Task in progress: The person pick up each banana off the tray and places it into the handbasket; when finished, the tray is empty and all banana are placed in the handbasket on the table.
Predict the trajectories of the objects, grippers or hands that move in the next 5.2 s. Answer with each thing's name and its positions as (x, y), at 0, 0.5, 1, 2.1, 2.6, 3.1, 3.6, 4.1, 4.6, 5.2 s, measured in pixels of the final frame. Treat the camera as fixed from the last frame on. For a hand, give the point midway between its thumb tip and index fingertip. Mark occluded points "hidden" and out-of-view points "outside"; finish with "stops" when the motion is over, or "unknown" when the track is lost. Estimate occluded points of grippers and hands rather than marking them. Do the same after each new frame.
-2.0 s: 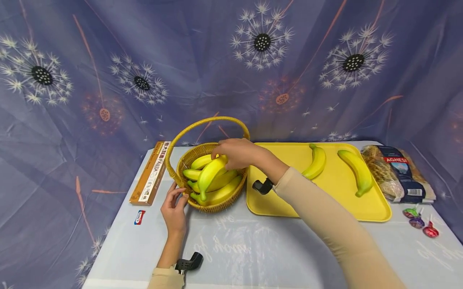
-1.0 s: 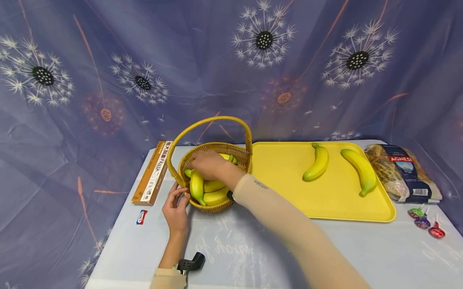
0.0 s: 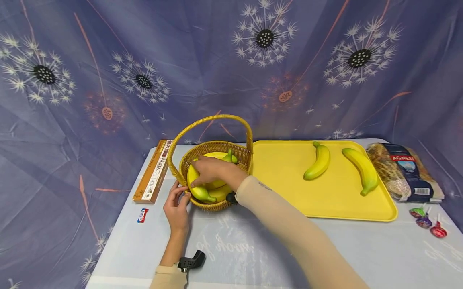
yellow banana: (321, 161) (321, 161) (321, 161) (321, 161) (322, 162) (320, 163) (311, 166) (301, 171) (286, 175) (250, 163)

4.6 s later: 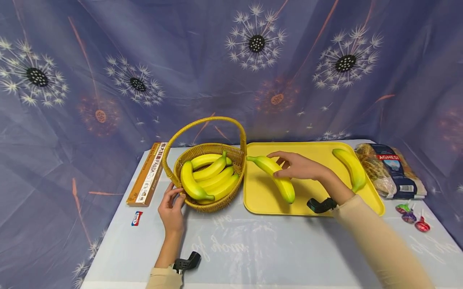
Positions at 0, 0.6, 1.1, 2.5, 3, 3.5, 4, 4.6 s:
yellow banana: (278, 174) (244, 163) (223, 153) (226, 159) stops
right hand: (271, 167) (236, 155) (212, 145) (218, 149) (231, 144) (298, 143) (351, 154) (347, 164)

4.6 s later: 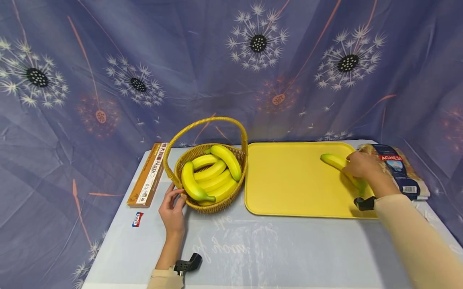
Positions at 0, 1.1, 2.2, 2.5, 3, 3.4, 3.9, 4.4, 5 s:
yellow banana: (348, 169) (339, 169) (296, 163) (286, 164) (264, 166) (239, 162) (220, 159) (208, 155) (203, 161)
right hand: (349, 165) (340, 166) (292, 160) (280, 160) (256, 161) (235, 157) (215, 155) (210, 158) (208, 161)

